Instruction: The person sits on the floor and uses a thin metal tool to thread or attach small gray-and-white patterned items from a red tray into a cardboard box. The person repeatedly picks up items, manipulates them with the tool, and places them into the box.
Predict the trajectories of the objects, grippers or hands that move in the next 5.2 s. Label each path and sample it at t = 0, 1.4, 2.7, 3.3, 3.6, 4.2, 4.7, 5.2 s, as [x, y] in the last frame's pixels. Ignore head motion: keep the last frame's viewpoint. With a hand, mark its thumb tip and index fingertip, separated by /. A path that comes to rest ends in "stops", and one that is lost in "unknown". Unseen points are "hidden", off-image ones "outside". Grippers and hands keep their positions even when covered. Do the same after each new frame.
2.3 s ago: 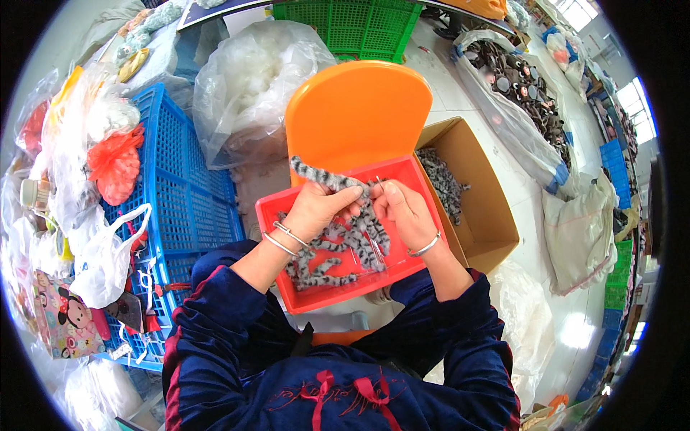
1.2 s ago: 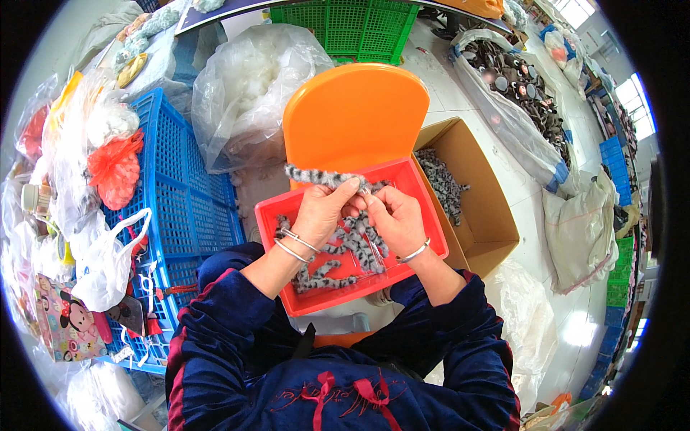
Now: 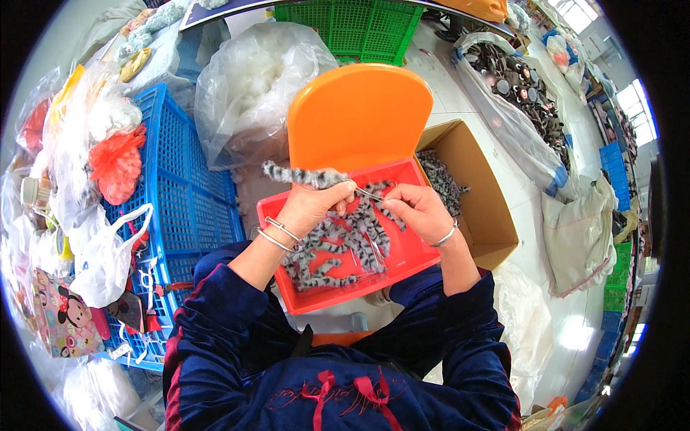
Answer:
gray striped plush tail: [308, 177] [325, 190] [333, 192] [332, 193] [395, 155] hidden hidden hidden
gray striped plush tail: hidden hidden hidden hidden hidden [338, 213] [341, 195] [339, 195]
thin metal tool: [370, 194] [371, 201] hidden hidden hidden [400, 196] [400, 194] [358, 230]
left hand: [352, 185]/[347, 193] [365, 196]/[364, 200] [362, 181]/[380, 186] [360, 181]/[379, 189] [366, 183]/[375, 179] [334, 222]/[332, 208] [343, 203]/[335, 217] [344, 211]/[346, 210]
right hand: [387, 205]/[387, 210] [375, 206]/[377, 213] [382, 190]/[376, 211] [374, 197]/[376, 217] [429, 171]/[426, 190] [399, 213]/[406, 211] [393, 220]/[397, 219] [362, 250]/[369, 242]

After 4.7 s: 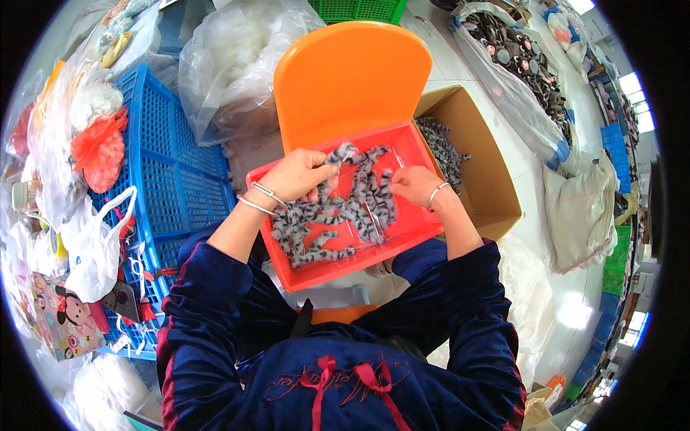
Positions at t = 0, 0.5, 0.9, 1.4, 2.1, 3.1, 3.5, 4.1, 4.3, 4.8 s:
gray striped plush tail: [334, 162] [333, 162] [334, 167] [318, 150] [336, 201] [337, 225] [300, 207] [313, 176] [322, 157] [353, 153]
thin metal tool: [398, 161] [355, 200] [356, 191] [349, 191] [348, 168] [363, 174] [356, 174] [347, 175] [354, 155] [378, 135]
left hand: [337, 171]/[329, 185] [339, 179]/[341, 178] [344, 175]/[337, 187] [333, 160]/[328, 175] [342, 209]/[355, 209] [311, 246]/[311, 257] [316, 218]/[316, 204] [320, 177]/[324, 183] [327, 160]/[331, 164] [372, 168]/[372, 167]
right hand: [392, 188]/[396, 187] [359, 220]/[367, 211] [362, 205]/[369, 199] [363, 197]/[366, 195] [373, 193]/[377, 190] [361, 209]/[362, 207] [345, 202]/[344, 212] [359, 197]/[358, 194] [363, 178]/[364, 177] [383, 161]/[379, 163]

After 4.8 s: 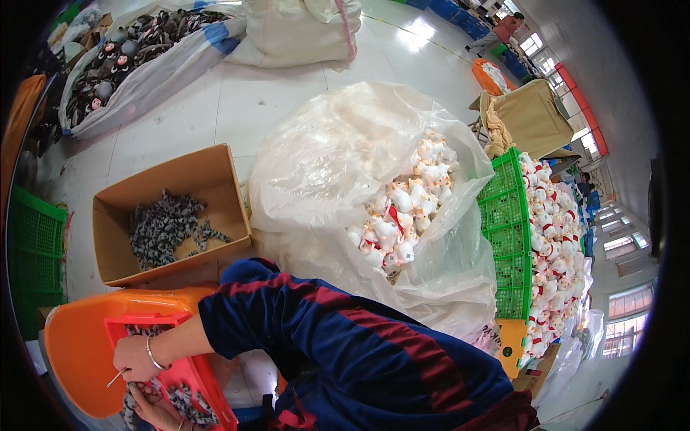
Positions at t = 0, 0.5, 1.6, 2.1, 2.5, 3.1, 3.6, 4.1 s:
gray striped plush tail: [129, 403] [142, 401] [167, 426] [166, 427] [169, 424] [171, 424] [172, 420] [169, 415]
thin metal tool: [114, 379] hidden [162, 399] [168, 402] [168, 398] [163, 394] [162, 395] hidden
left hand: [139, 382]/[138, 381] [144, 402]/[140, 391] [168, 409]/[168, 404] [171, 411]/[172, 405] [168, 407]/[171, 401] [166, 403]/[167, 398] [166, 398]/[168, 393] [168, 396]/[173, 394]
right hand: [131, 377]/[135, 372] [150, 360]/[144, 354] [161, 391]/[159, 388] [165, 392]/[164, 393] stops

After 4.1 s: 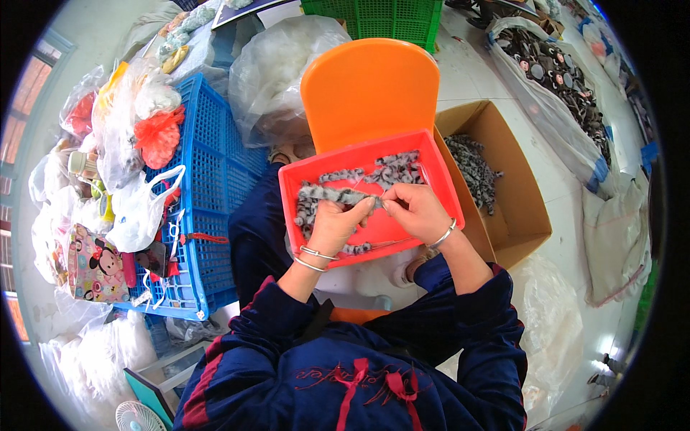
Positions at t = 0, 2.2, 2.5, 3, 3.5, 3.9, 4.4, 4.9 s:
gray striped plush tail: [351, 249] [356, 249] [354, 219] [344, 220] [374, 226] [337, 228] [337, 220] [325, 205]
thin metal tool: hidden hidden hidden hidden [403, 180] [416, 159] [363, 208] [383, 214]
left hand: [369, 202]/[369, 207] [352, 248]/[353, 241] [349, 226]/[346, 223] [355, 234]/[349, 235] [367, 236]/[363, 235] [348, 224]/[347, 228] [353, 219]/[351, 222] [311, 167]/[326, 167]
right hand: [387, 203]/[388, 205] [408, 225]/[414, 220] [384, 245]/[386, 234] [383, 224]/[385, 222] [404, 182]/[399, 176] [415, 174]/[408, 175] [366, 222]/[368, 219] [374, 198]/[368, 221]

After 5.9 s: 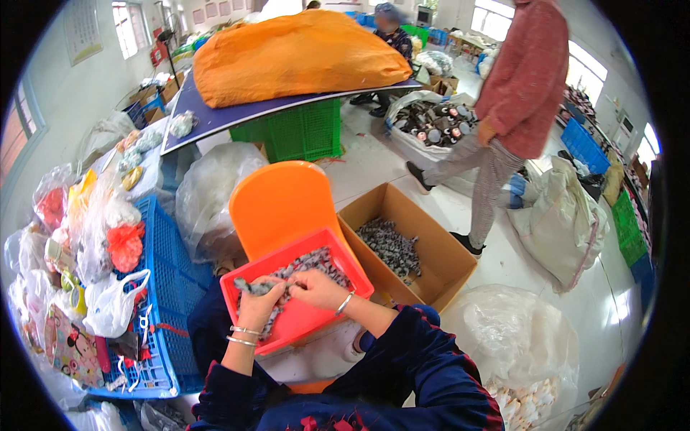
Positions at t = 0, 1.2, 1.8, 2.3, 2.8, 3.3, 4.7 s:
gray striped plush tail: [262, 287] [257, 290] [244, 285] [245, 293] [247, 289] [250, 286] [254, 285]
left hand: [283, 283]/[282, 285] [280, 287]/[280, 291] [265, 283]/[273, 286] [267, 288]/[270, 282] [269, 290]/[273, 291] [271, 293]/[274, 295] [275, 295]/[277, 298]

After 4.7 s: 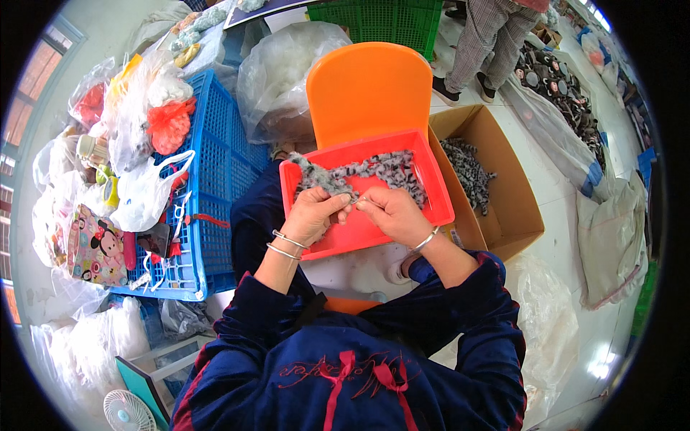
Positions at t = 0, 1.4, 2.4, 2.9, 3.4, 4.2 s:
gray striped plush tail: [322, 179] [326, 167] [320, 188] [323, 184] [326, 201] [327, 185]
thin metal tool: hidden [355, 197] hidden hidden [376, 194] hidden
left hand: [345, 196]/[347, 200] [339, 195]/[335, 202] [351, 193]/[353, 196] [357, 192]/[359, 195] [362, 194]/[360, 191] [349, 175]/[370, 175]
right hand: [361, 204]/[364, 209] [359, 203]/[364, 211] [364, 203]/[366, 209] [368, 200]/[369, 205] [368, 197]/[376, 201] [372, 179]/[361, 206]

